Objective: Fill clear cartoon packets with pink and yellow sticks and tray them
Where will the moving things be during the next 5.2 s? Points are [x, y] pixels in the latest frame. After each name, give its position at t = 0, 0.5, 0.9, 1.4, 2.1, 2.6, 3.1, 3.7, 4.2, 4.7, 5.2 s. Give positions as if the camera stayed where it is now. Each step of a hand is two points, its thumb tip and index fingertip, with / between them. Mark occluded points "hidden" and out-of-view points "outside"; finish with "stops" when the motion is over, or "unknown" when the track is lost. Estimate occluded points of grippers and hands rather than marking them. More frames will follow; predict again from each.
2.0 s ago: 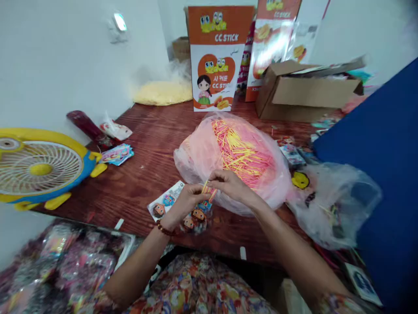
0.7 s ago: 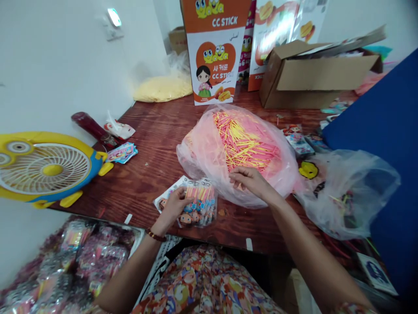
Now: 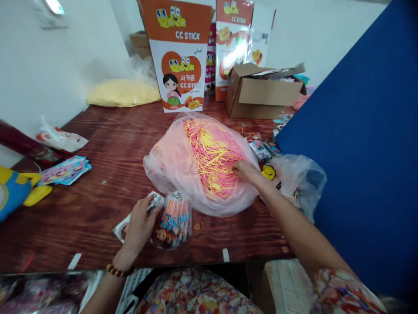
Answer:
clear cartoon packet: [137, 218] [145, 212] [143, 216] [142, 217] [141, 212] [172, 218] [177, 219] [181, 219] [176, 223] stops
bunch of pink and yellow sticks: hidden hidden hidden hidden [224, 172] [218, 178] [220, 179] [228, 174] [222, 181] [214, 176] [224, 181]
left hand: [158, 206]/[155, 195] [149, 203]/[145, 199] [150, 202]/[146, 199] [146, 197]/[147, 198] [144, 192]/[142, 192] [174, 196]/[172, 195] [182, 196]/[180, 197] [186, 196]/[183, 199] [182, 200]/[179, 202] stops
right hand: [237, 170]/[233, 173] [231, 163]/[230, 162] [229, 163]/[227, 163] [229, 162]/[231, 165] [222, 172]/[226, 174] [215, 175]/[221, 177] [215, 179]/[215, 178] [223, 174]/[225, 177] [222, 188]/[221, 191] [214, 178]/[212, 179] [223, 188]/[223, 190]

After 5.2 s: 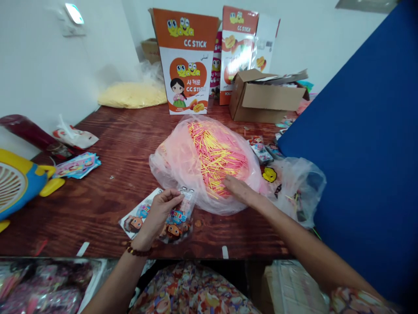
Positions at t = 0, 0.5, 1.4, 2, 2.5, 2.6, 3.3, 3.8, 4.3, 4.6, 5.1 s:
clear cartoon packet: [179, 215] [181, 214] [186, 210] [188, 206] [190, 197] [191, 194] [191, 200] [188, 200] [186, 206] [187, 207] [190, 213]
bunch of pink and yellow sticks: [226, 181] [229, 177] [217, 166] [201, 180] [192, 191] [193, 190] [191, 193] [188, 194] [188, 199] [190, 201] [194, 205]
left hand: [185, 197]/[182, 198] [190, 196]/[186, 198] [192, 193]/[191, 202] [194, 190]/[196, 195] [191, 185]/[194, 186] [190, 185]/[193, 184] [196, 198]/[195, 201] [193, 201]/[192, 198] [194, 206]/[193, 202] [195, 209]/[193, 207] [196, 212]/[197, 212]
right hand: [225, 188]/[224, 189] [223, 178]/[223, 179] [211, 165]/[208, 164] [197, 179]/[193, 172] [202, 188]/[199, 183] [203, 187]/[204, 189] [196, 190]/[201, 193] [192, 192]/[198, 196] [193, 184]/[196, 190] [195, 187]/[196, 193] [197, 194]/[202, 197]

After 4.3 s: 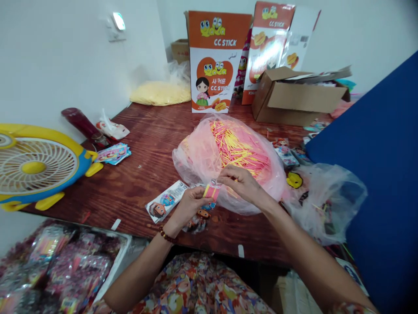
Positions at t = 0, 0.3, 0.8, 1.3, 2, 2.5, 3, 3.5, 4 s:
clear cartoon packet: [209, 199] [210, 200] [211, 207] [211, 207] [174, 202] [191, 204] hidden hidden hidden
stack of filled cartoon packets: [197, 222] [197, 222] [197, 222] [197, 222] [197, 222] [198, 207] [202, 207] [209, 211] [203, 220]
bunch of pink and yellow sticks: [211, 193] [213, 195] [216, 199] [215, 197] [175, 194] hidden hidden hidden hidden
left hand: [216, 200]/[215, 197] [217, 203]/[215, 201] [217, 206]/[218, 207] [219, 205]/[218, 204] [181, 199]/[180, 197] [187, 201]/[189, 191] [192, 201]/[191, 192] [201, 209]/[195, 200] [195, 219]/[189, 201]
right hand: [218, 179]/[219, 185] [219, 182]/[219, 188] [221, 189]/[224, 193] [221, 185]/[223, 187] [239, 171]/[243, 177] [224, 197]/[223, 201] [204, 206]/[203, 201] [208, 215]/[202, 208] [207, 216]/[204, 208]

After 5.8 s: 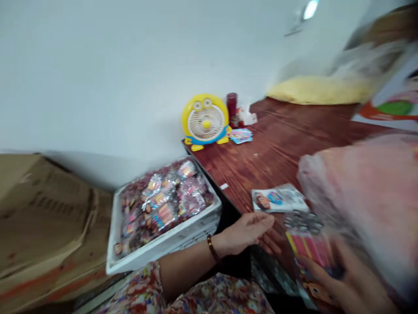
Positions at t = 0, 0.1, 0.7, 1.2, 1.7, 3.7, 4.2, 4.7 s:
stack of filled cartoon packets: [312, 255] [288, 240] [202, 221] [187, 224] [126, 197] [126, 219] stops
left hand: [274, 220]/[282, 225] [258, 214]/[274, 227] [198, 204]/[205, 209] [191, 211]/[193, 209] [122, 195]/[121, 192] [116, 213]/[121, 212] [120, 211]/[122, 212] [121, 212]/[122, 210]
right hand: [304, 252]/[296, 228] [287, 248]/[278, 224] [217, 217]/[202, 205] [200, 216]/[184, 207] [220, 210]/[213, 207] [225, 211]/[215, 213] [227, 214]/[217, 216] [226, 215]/[218, 217]

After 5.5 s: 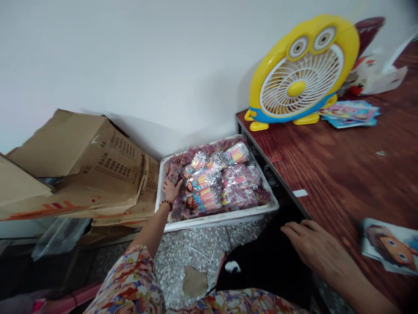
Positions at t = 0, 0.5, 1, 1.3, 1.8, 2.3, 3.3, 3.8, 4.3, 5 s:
right hand: [299, 235]/[282, 231] [298, 234]/[284, 234] [322, 270]/[306, 252] outside outside outside unknown

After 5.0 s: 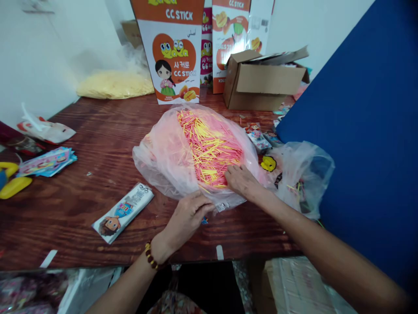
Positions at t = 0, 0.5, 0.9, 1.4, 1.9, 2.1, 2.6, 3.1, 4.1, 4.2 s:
clear cartoon packet: [211, 213] [191, 227] [193, 225] [189, 225] stops
bunch of pink and yellow sticks: hidden hidden [227, 168] [223, 162] [218, 174] [224, 170] [223, 171] [226, 166] [218, 173] [220, 172]
left hand: [214, 205]/[215, 211] [191, 211]/[193, 218] [194, 210]/[194, 217] [190, 211]/[191, 217] [190, 212]/[191, 218] [188, 213]/[190, 218] [189, 214]/[190, 220] [189, 214]/[190, 218] stops
right hand: [227, 177]/[226, 177] [230, 176]/[231, 178] [224, 168]/[226, 170] [222, 165]/[224, 169] [222, 177]/[218, 179] [222, 174]/[220, 176] [218, 171]/[222, 171] [221, 169]/[221, 171] [214, 174]/[215, 173] [214, 173]/[215, 172]

